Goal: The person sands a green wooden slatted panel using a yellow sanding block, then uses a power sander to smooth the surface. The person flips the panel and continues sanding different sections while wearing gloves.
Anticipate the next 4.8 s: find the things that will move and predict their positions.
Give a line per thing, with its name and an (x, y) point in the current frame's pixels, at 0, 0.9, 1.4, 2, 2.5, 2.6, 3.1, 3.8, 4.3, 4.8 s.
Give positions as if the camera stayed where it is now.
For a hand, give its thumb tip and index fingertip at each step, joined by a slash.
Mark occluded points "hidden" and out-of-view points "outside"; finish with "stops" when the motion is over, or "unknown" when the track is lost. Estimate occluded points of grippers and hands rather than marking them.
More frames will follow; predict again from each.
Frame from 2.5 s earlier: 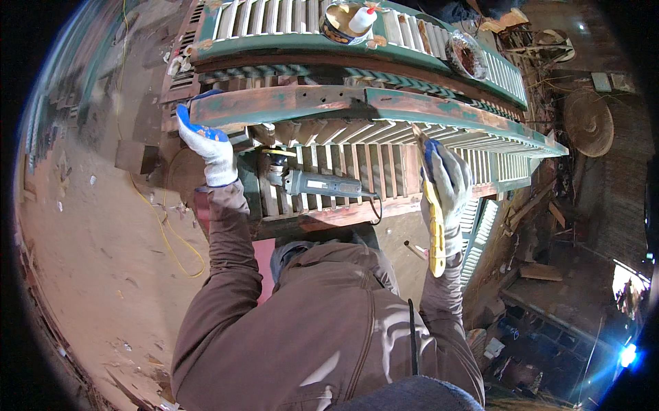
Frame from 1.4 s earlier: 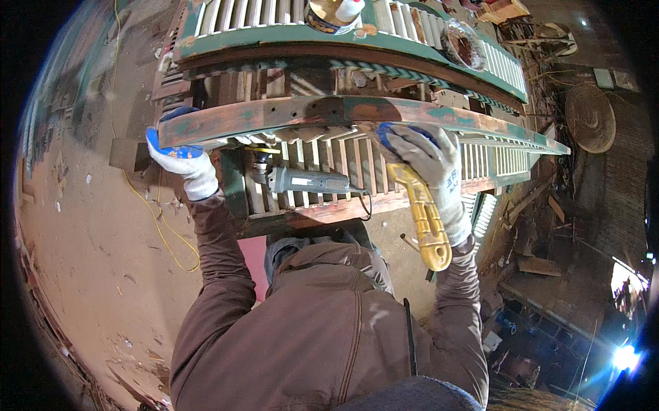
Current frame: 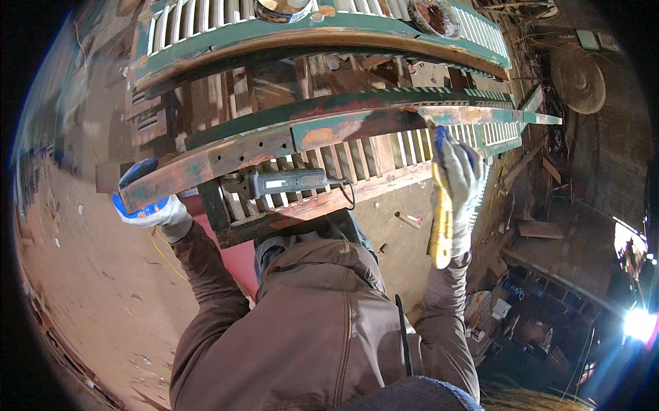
green louvered wooden shutter: (376, 121) (372, 129) (356, 129) (350, 130) (345, 135) stops
yellow-handled putty knife: (441, 200) (438, 229) (480, 180) (499, 145) (447, 204) (442, 206) (453, 202) (446, 206) (436, 208) (494, 180)
left hand: (143, 184)/(111, 188) (140, 199)/(136, 182) (134, 218)/(123, 196) (137, 228)/(134, 197) (141, 231)/(134, 204) (142, 231)/(133, 204) (142, 223)/(131, 200) (142, 217)/(130, 198) (144, 218)/(127, 203) (149, 210)/(135, 200)
right hand: (434, 158)/(443, 134) (414, 191)/(418, 167) (449, 159)/(444, 135) (463, 135)/(452, 116) (432, 183)/(431, 174) (430, 184)/(429, 177) (436, 179)/(437, 170) (434, 185)/(433, 174) (429, 186)/(426, 178) (463, 178)/(465, 151)

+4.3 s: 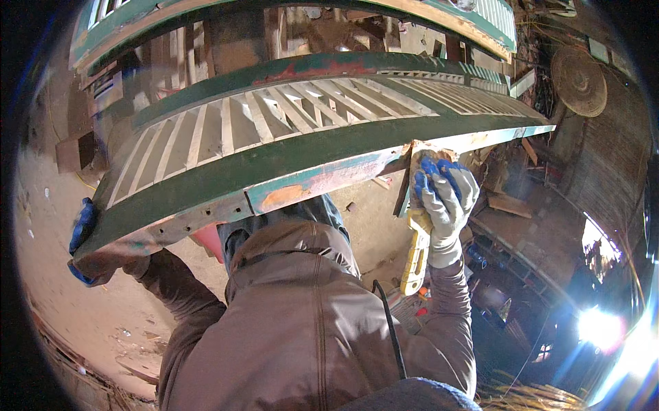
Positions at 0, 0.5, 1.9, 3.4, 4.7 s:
green louvered wooden shutter: (314, 113) (319, 113) (352, 65) (322, 37) (373, 106)
yellow-handled putty knife: (419, 221) (494, 221) (528, 143) (504, 77) (473, 163)
gray angle grinder with sanding disc: (247, 184) (247, 184) (247, 184) (244, 235) (285, 241)
left hand: (95, 237)/(78, 217) (98, 232)/(83, 216) (64, 199)/(60, 176) (246, 215)/(249, 197) (266, 223)/(261, 209)
right hand: (413, 191)/(413, 187) (460, 206)/(470, 176) (528, 120)/(533, 116) (488, 50)/(494, 49) (471, 156)/(477, 147)

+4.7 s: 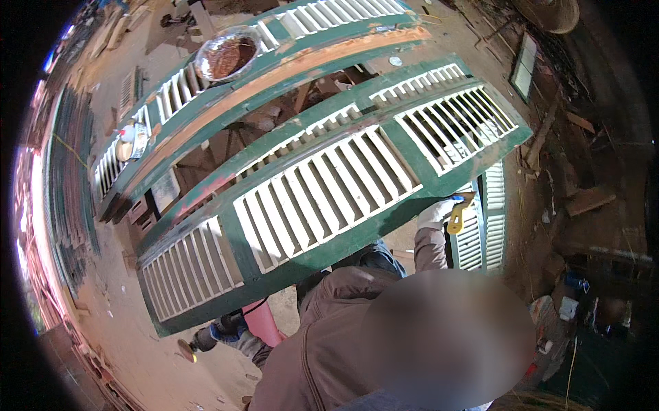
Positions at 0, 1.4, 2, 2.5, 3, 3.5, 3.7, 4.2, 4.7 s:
yellow-handled putty knife: (458, 214) (449, 198) (411, 177) (315, 194) stops
gray angle grinder with sanding disc: (214, 334) (238, 323) (232, 333) (227, 260) (235, 257) stops
round tin can of filler powder: (132, 144) (132, 144) (132, 144) (132, 144) (132, 144) (137, 165) (206, 167) (397, 166) (415, 170)
white glue bottle with red nozzle: (129, 135) (129, 135) (129, 135) (129, 135) (129, 135) (138, 157) (212, 167) (426, 168) (499, 189)
left hand: (212, 321)/(216, 312) (228, 310)/(230, 303) (248, 315)/(249, 312) (262, 273)/(252, 272) (136, 191)/(139, 193) (132, 178)/(127, 176) (189, 188)/(179, 173) (384, 183)/(369, 168) (405, 175)/(394, 163)
right hand: (457, 204)/(461, 188) (419, 204)/(425, 198) (413, 148)/(417, 130) (345, 163)/(332, 146) (363, 212)/(364, 187) (418, 257)/(435, 239) (417, 242)/(432, 224) (409, 181)/(425, 152) (485, 191)/(496, 180)

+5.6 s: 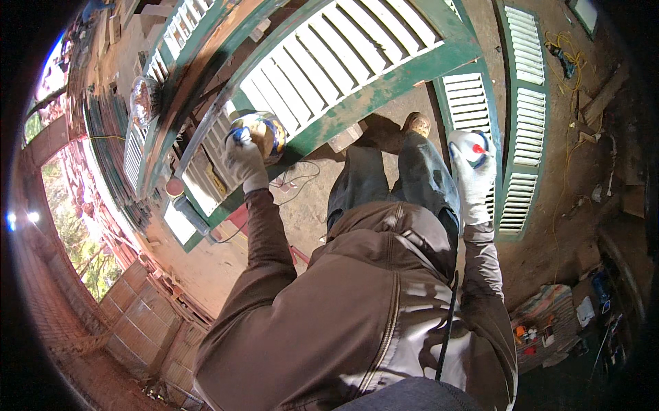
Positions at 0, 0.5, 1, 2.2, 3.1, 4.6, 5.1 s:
white glue bottle with red nozzle: (473, 147) (449, 114) (444, 119) (456, 133) (455, 116) (449, 108) (451, 109)
left hand: (244, 134)/(241, 132) (410, 91)/(405, 87) (417, 93)/(410, 85) (408, 77)/(376, 37) (353, 81)/(335, 65) stops
right hand: (451, 149)/(478, 133) (425, 118)/(448, 100) (417, 124)/(440, 106) (434, 138)/(455, 120) (441, 127)/(461, 98) (445, 118)/(458, 89) (447, 120)/(461, 91)

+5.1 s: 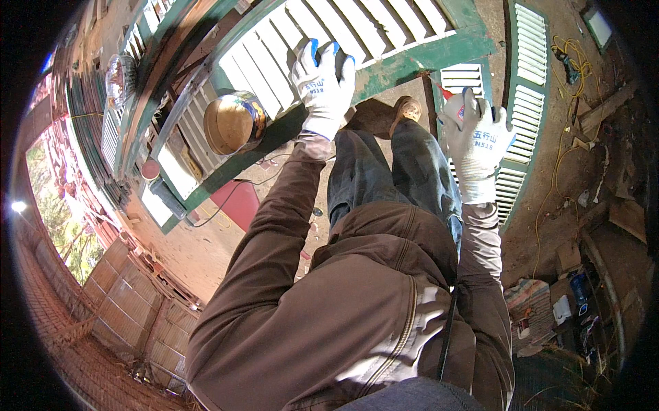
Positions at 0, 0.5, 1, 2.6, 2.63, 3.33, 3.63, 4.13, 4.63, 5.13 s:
white glue bottle with red nozzle: (459, 109) (460, 110) (460, 110) (445, 150) (443, 150) (507, 113) (510, 112) (515, 118) (523, 100) (502, 70)
right hand: (449, 117)/(469, 89) (449, 118)/(470, 89) (450, 117)/(471, 89) (426, 154)/(455, 137) (424, 156)/(454, 138) (491, 114)/(514, 102) (496, 114)/(517, 103) (501, 119)/(521, 109) (511, 101)/(530, 90) (485, 74)/(510, 55)

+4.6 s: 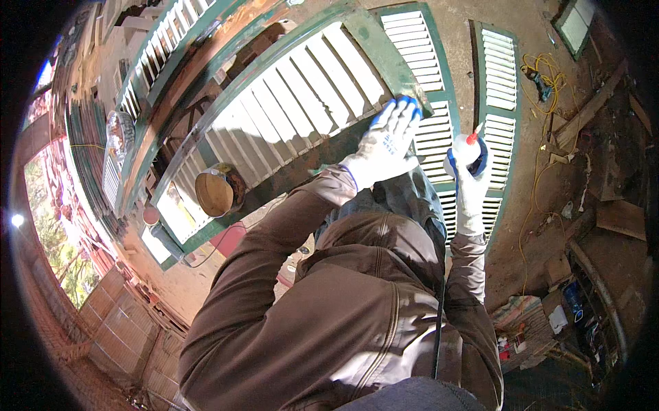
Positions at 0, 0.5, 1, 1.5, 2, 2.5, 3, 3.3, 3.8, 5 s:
white glue bottle with red nozzle: (466, 150) (443, 127) (436, 125) (436, 125) (452, 121) (465, 116) (471, 117) (479, 110) (473, 95) (493, 131)
left hand: (416, 152)/(414, 107) (399, 166)/(397, 142) (265, 143)/(252, 133) (268, 143)/(256, 133) (269, 142)/(256, 133) (267, 142)/(252, 133) (265, 144)/(254, 133) (272, 152)/(249, 143) (220, 173)/(213, 179) (366, 31)/(351, 11)
right hand: (453, 155)/(475, 138) (427, 133)/(452, 110) (423, 133)/(443, 106) (422, 132)/(442, 105) (437, 127)/(461, 103) (449, 118)/(479, 101) (460, 123)/(477, 105) (462, 115)/(482, 96) (460, 102)/(477, 83) (480, 134)/(498, 120)

